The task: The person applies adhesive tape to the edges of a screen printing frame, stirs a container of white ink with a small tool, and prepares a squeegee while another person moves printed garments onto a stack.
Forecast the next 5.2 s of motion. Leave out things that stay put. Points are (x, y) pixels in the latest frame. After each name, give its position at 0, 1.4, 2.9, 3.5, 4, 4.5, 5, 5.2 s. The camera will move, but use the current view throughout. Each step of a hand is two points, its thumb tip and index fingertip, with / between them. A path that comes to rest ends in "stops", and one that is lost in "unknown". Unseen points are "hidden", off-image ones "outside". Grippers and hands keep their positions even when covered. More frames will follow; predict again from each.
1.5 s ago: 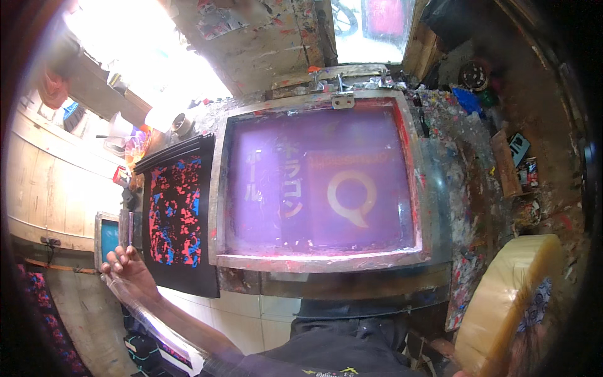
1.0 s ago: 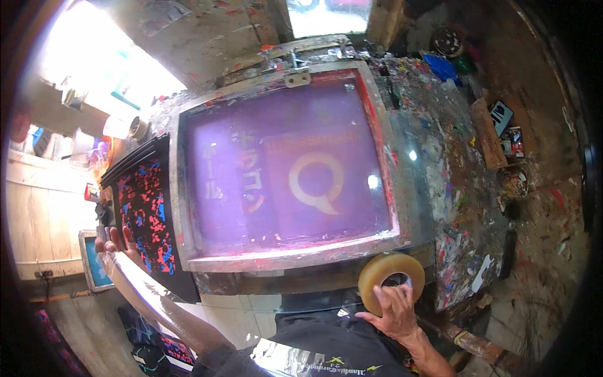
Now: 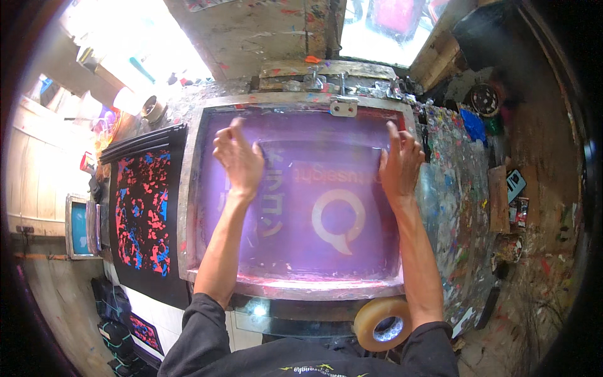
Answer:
roll of clear packing tape: (383, 324) (401, 367) (384, 329) (384, 329) (384, 329) (388, 329) (366, 364) (409, 368)
strip of clear tape: hidden (276, 349) (324, 128) (310, 125) hidden hidden hidden hidden
strip of clear tape: hidden hidden hidden hidden hidden hidden (308, 336) (255, 344)
left hand: (257, 142)/(247, 125) (143, 273)/(146, 264) (247, 135)/(238, 111) (284, 138)/(282, 121) (279, 148)/(254, 123) (356, 327)/(379, 310) (286, 320)/(289, 316) (128, 269)/(129, 272)
right hand: (383, 151)/(390, 127) outside/(402, 352) (404, 143)/(423, 125) (370, 139)/(377, 123) (376, 166)/(392, 145) (377, 347)/(384, 333) outside/(370, 350) outside/(409, 349)

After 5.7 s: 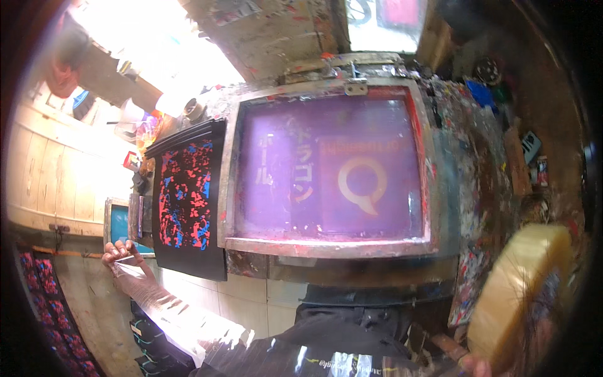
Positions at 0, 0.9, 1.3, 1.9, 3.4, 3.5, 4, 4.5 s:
roll of clear packing tape: (520, 294) (421, 288) (421, 288) (421, 288) (508, 79) (507, 88) (512, 106) (512, 106)
strip of clear tape: (245, 347) (285, 184) (285, 175) hidden hidden hidden hidden hidden
left hand: (110, 259)/(113, 258) (248, 105)/(250, 101) (285, 117)/(280, 110) (290, 245)/(291, 191) (376, 216)/(380, 182) (376, 215)/(381, 183) (378, 216)/(382, 185) (300, 229)/(291, 210)
right hand: (466, 347)/(478, 347) (318, 279)/(332, 248) (267, 280)/(282, 245) (270, 290)/(274, 256) (492, 90)/(499, 86) (495, 94)/(500, 89) (477, 97)/(481, 91) (482, 224)/(480, 220)

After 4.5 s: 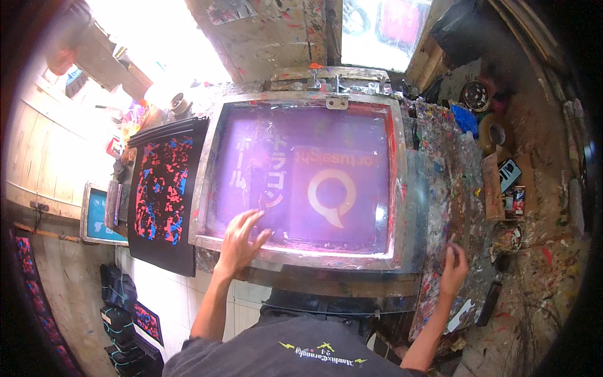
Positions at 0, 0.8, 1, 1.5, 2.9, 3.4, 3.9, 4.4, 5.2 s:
tub of white ink: hidden hidden hidden hidden (333, 237) (327, 262) (334, 257) (326, 252) (332, 255)
small ink stirring spatula: hidden hidden hidden hidden (381, 222) (341, 267) (385, 265) (360, 232) (344, 259)
left hand: (271, 232)/(264, 213) (181, 281)/(182, 280) (229, 267)/(230, 265) (257, 223)/(253, 219) (291, 257)/(297, 211) (292, 266)/(300, 227) (293, 256)/(301, 225) (292, 253)/(299, 225) (293, 267)/(297, 232)
right hand: (450, 247)/(449, 243) (260, 236)/(260, 225) (228, 237)/(222, 212) (233, 237)/(227, 212) (433, 247)/(386, 218) (358, 283)/(369, 276) (418, 279)/(411, 273) (400, 252)/(401, 247) (361, 281)/(367, 277)

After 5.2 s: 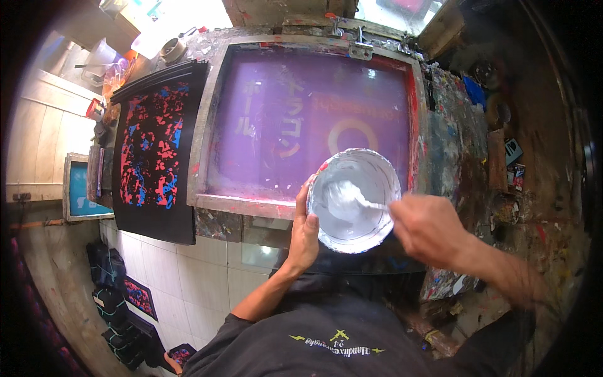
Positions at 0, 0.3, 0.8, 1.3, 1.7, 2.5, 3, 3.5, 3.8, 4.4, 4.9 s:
small ink stirring spatula: (369, 204) (370, 191) (392, 197) (387, 214) (405, 239) (433, 249) (399, 213) (420, 178) (386, 201) (411, 250) (414, 236)
left hand: (315, 215)/(310, 178) (321, 212)/(319, 173) (314, 198)/(307, 167) (332, 208)/(317, 170) (337, 208)/(318, 173) (332, 223)/(313, 182) (326, 214)/(313, 176) (313, 196)/(311, 169) (321, 196)/(318, 165) (333, 211)/(318, 175) (325, 213)/(309, 179)
right hand: (389, 225)/(393, 221) (371, 206)/(380, 207) (417, 211)/(423, 208) (390, 217)/(388, 213) (405, 261)/(413, 259) (368, 253)/(359, 268) (382, 220)/(386, 218) (406, 185)/(406, 185) (376, 197)/(381, 193) (371, 241)/(362, 257) (387, 243)/(391, 240)

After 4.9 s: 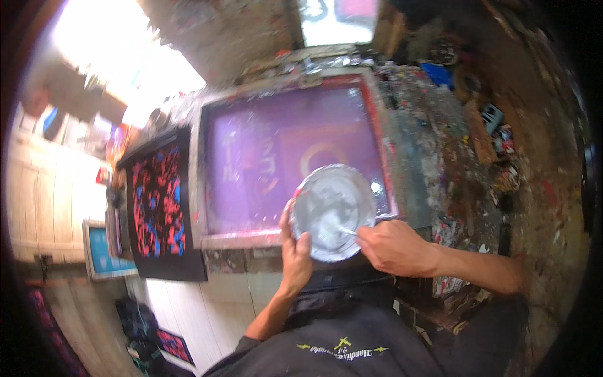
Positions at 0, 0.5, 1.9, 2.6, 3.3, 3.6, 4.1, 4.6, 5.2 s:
purple screen printing frame: (290, 158) (290, 158) (284, 124) (298, 155) (290, 158) (287, 154) (279, 154) (297, 153) (280, 154)
tub of white ink: (333, 213) (398, 90) (425, 70) (425, 70) (418, 76) (435, 83) stops
small ink stirring spatula: (346, 231) hidden (449, 64) (449, 64) (419, 66) (426, 69) (425, 66) stops
left hand: (305, 232)/(288, 206) (368, 86)/(370, 82) (230, 211)/(194, 183) (285, 249)/(262, 237) (284, 247)/(264, 235) (286, 243)/(268, 230) (277, 234)/(252, 221) (275, 234)/(258, 231) (267, 219)/(259, 223)
right hand: (368, 247)/(372, 244) (430, 206)/(424, 215) (302, 221)/(303, 201) (441, 119)/(431, 115) (441, 77)/(430, 85) (467, 93)/(453, 93) (482, 152)/(471, 147) (537, 198)/(533, 191) unknown

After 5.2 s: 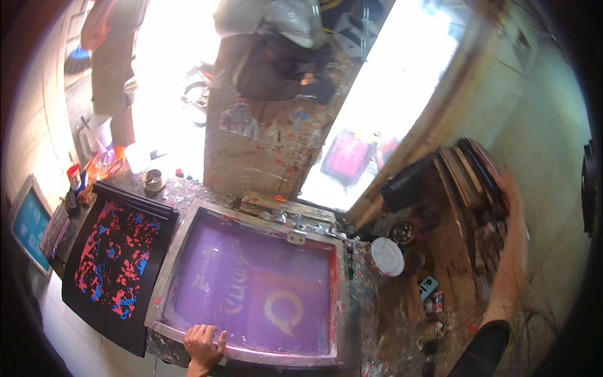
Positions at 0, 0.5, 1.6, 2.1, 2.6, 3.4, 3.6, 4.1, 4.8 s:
red-bladed squeegee: (488, 170) (491, 166) (292, 318) (286, 325) (285, 357) (285, 352) stops
left hand: (225, 333)/(215, 333) (225, 340)/(216, 337) (229, 336)/(220, 332) (228, 336)/(219, 335) (195, 294)/(188, 303) (195, 229)/(193, 217) (196, 232)/(196, 221) (186, 232)/(187, 222) (189, 254)/(183, 235)
right hand: (490, 168)/(505, 165) (493, 165)/(511, 159) (330, 333)/(281, 337) (314, 348)/(311, 327) (312, 370)/(307, 360) (350, 302)/(356, 294) (350, 297)/(358, 292) (332, 296)/(345, 281) (329, 292)/(343, 276)

